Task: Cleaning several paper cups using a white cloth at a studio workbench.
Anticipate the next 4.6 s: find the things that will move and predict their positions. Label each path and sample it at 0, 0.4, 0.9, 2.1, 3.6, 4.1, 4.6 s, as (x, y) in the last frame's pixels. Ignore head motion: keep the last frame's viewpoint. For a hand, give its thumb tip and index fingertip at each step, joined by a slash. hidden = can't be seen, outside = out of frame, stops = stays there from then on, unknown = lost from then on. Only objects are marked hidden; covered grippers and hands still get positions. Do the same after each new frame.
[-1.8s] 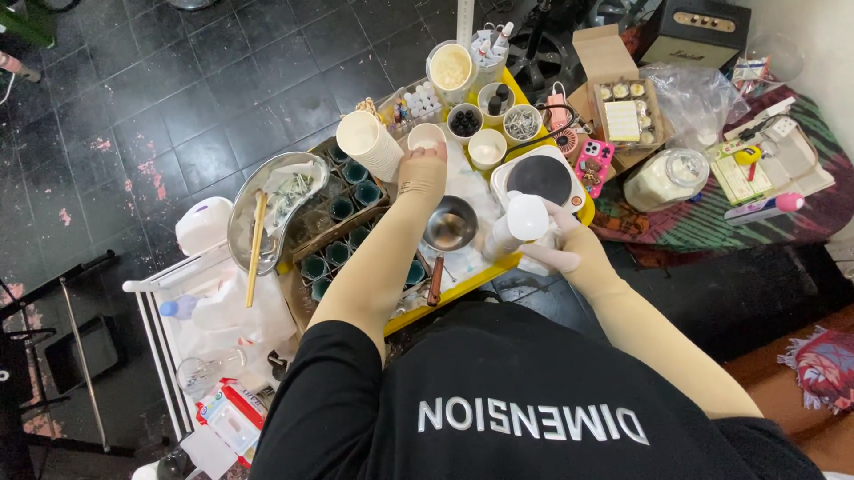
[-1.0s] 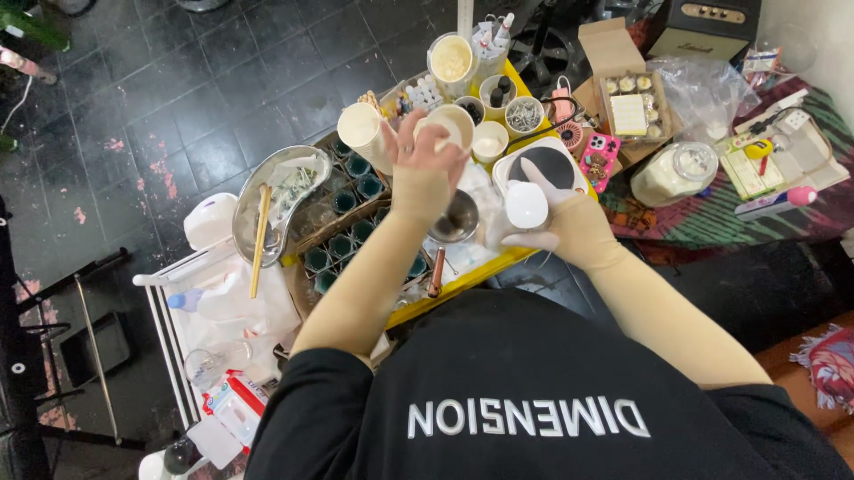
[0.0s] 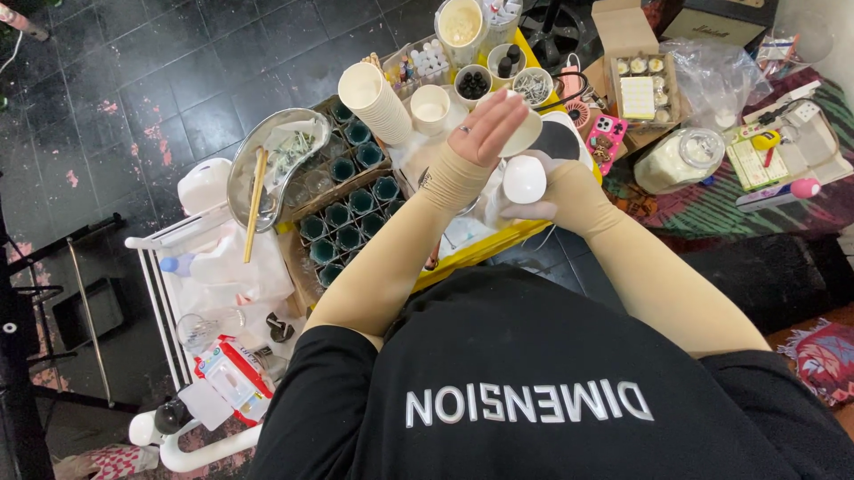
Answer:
white paper cup: (516, 131) (470, 141) (428, 216) (394, 206) (421, 250) (469, 256) (452, 208)
white cloth: hidden (584, 196) (463, 181) (426, 223) (438, 259) (490, 208) (462, 186)
left hand: (495, 136)/(526, 109) (484, 167)/(433, 102) (427, 243)/(449, 186) (376, 200)/(400, 175) (396, 225)/(448, 240) (438, 274)/(453, 199) (452, 234)/(459, 201)
right hand: (505, 217)/(510, 166) (585, 205)/(600, 127) (456, 239)/(449, 237) (416, 255)/(396, 225) (447, 291)/(434, 276) (493, 222)/(487, 211) (465, 239)/(445, 208)

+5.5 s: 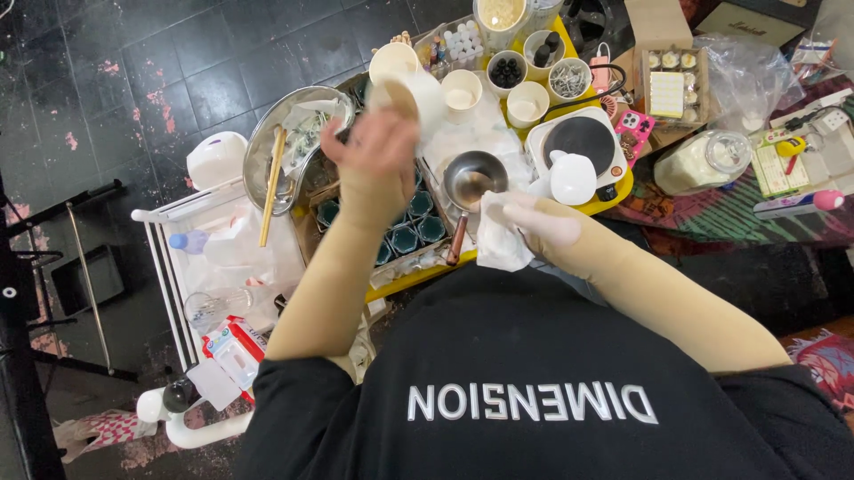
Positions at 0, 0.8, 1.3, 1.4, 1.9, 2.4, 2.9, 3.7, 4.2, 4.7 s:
white paper cup: (411, 101) (386, 68) stops
white paper cup: (460, 91) (460, 91) (454, 91) (454, 89) (500, 108) (533, 111) (538, 113) (500, 201) (461, 204) (468, 206)
white cloth: (503, 232) (600, 259) (611, 266) (611, 266) (580, 224) hidden hidden (545, 168) (484, 236) (475, 221)
white spray bottle: (567, 180) (567, 180) (567, 180) (567, 180) (567, 180) (541, 189) (542, 186) (550, 184) stops
left hand: (399, 149)/(417, 136) (465, 132)/(471, 98) (459, 116)/(464, 109) (463, 116)/(465, 107) (505, 135)/(501, 108) (518, 133)/(536, 115) (530, 138)/(538, 119) (503, 244)/(482, 153) (455, 218)/(464, 172) (435, 192)/(463, 170)
right hand: (500, 206)/(473, 211) (615, 251)/(597, 244) (630, 258)/(610, 246) (630, 258)/(610, 248) (554, 247)/(575, 161) (511, 209)/(530, 154) (515, 213)/(536, 152) (577, 195)/(555, 168) (484, 313)/(441, 226) (484, 299)/(446, 245)

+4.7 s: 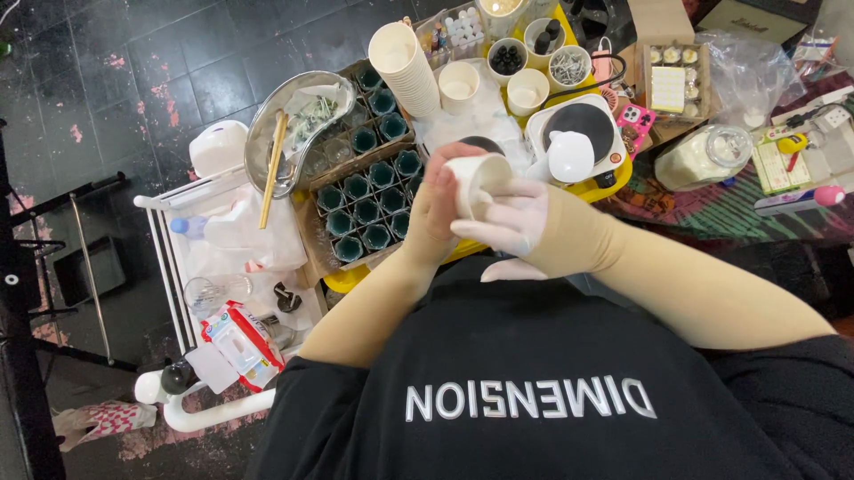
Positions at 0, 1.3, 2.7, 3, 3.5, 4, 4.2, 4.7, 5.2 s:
white paper cup: (476, 184) (469, 188) (488, 217) (479, 185) (490, 187) (488, 196) (384, 73) (396, 49) (400, 60)
white cloth: (483, 201) (498, 221) (522, 156) (497, 171) (511, 175) (500, 242) (513, 218) (564, 233) (652, 239)
left hand: (444, 170)/(472, 151) (469, 220)/(452, 159) (489, 255)/(473, 241) (473, 212)/(477, 200) (477, 214)/(485, 205) (474, 216)/(492, 231) (397, 126)/(413, 112) (416, 75)/(410, 62) (475, 120)/(480, 99)
right hand: (490, 280)/(454, 224) (485, 238)/(471, 220) (543, 160)/(546, 149) (522, 199)/(505, 167) (498, 206)/(485, 155) (525, 191)/(474, 182) (526, 213)/(493, 180) (575, 231)/(547, 195) (666, 238)/(636, 206)

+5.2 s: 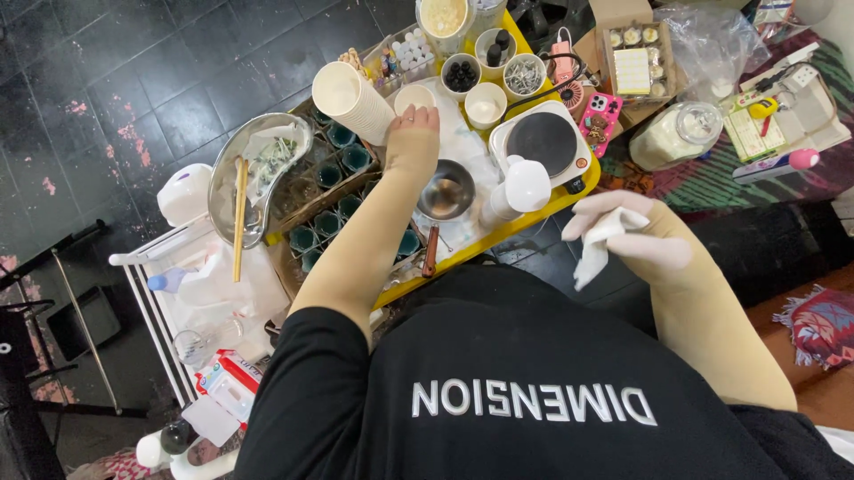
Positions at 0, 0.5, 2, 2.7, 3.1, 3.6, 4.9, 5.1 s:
white paper cup: (414, 101) (417, 98) (478, 139) (450, 211) (429, 242) (406, 229) (398, 250) (420, 250)
white cloth: (600, 243) (571, 234) hidden (586, 193) (467, 250) (437, 246) (436, 266) (424, 285)
white spray bottle: (519, 192) (519, 192) (498, 194) (509, 190) stops
left hand: (428, 132)/(431, 112) (426, 121)/(431, 113) (472, 158)/(473, 111) (463, 242)/(446, 181) (438, 252)/(436, 196) (367, 213)/(404, 186) (406, 271)/(400, 203) (388, 210)/(448, 210)
right hand: (614, 240)/(582, 211) (562, 222)/(549, 204) (487, 223)/(488, 162) (575, 208)/(599, 119) (469, 259)/(432, 235) (445, 305)/(426, 246) (447, 287)/(426, 286) (448, 297)/(420, 311)

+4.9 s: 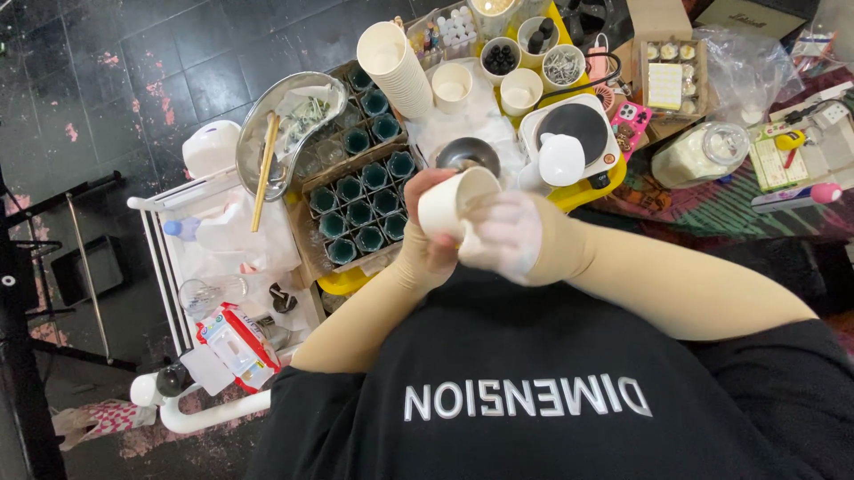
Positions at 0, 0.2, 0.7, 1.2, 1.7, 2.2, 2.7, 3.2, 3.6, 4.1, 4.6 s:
white paper cup: (456, 204) (463, 220) (462, 212) (472, 245) (478, 185) (490, 214) (456, 170) (376, 50) (380, 39) (395, 55) (398, 56)
white cloth: (476, 237) (463, 254) (468, 232) (487, 223) (511, 188) (482, 157) (495, 215) (550, 222) (559, 228) stops
left hand: (448, 237)/(445, 173) (428, 183)/(485, 191) (433, 194)/(479, 177) (447, 261)/(464, 167) (466, 217)/(477, 209) (490, 245)/(488, 247) (439, 201)/(442, 223) (390, 78)/(395, 69) (393, 69)/(396, 65) (424, 89)/(407, 69) (430, 99)/(413, 64)
right hand: (483, 260)/(465, 255) (484, 269)/(456, 278) (477, 268)/(460, 261) (498, 265)/(474, 219) (523, 216)/(503, 194) (511, 205)/(478, 161) (529, 161)/(480, 167) (574, 215)/(546, 190) (581, 220)/(553, 197) stops

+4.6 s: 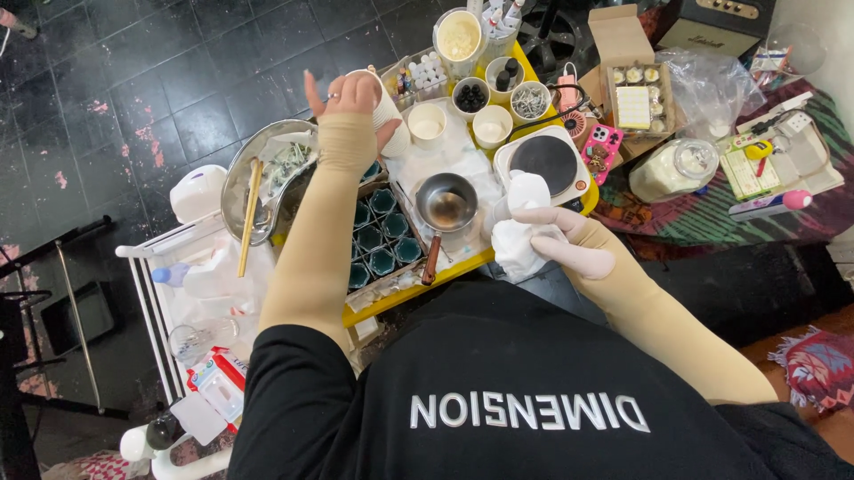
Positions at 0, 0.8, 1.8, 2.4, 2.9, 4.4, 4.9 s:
white paper cup: (426, 121) (425, 114) (484, 148) (509, 152) (442, 185) (434, 228) (427, 233)
white cloth: (520, 248) (544, 240) hidden hidden (589, 201) (453, 236) (440, 245)
white spray bottle: (524, 193) (524, 193) (514, 206) (503, 210) (510, 206) stops
left hand: (396, 125)/(376, 94) (436, 128)/(443, 114) (483, 166)/(476, 113) (502, 164)/(505, 147) (463, 199)/(413, 151) (414, 198)/(446, 203) (393, 199)/(425, 201)
right hand: (538, 241)/(511, 220) (565, 241)/(541, 216) (497, 241)/(506, 164) (488, 234)/(500, 190) (601, 206)/(611, 139) (452, 301)/(424, 258) (449, 287)/(417, 277)

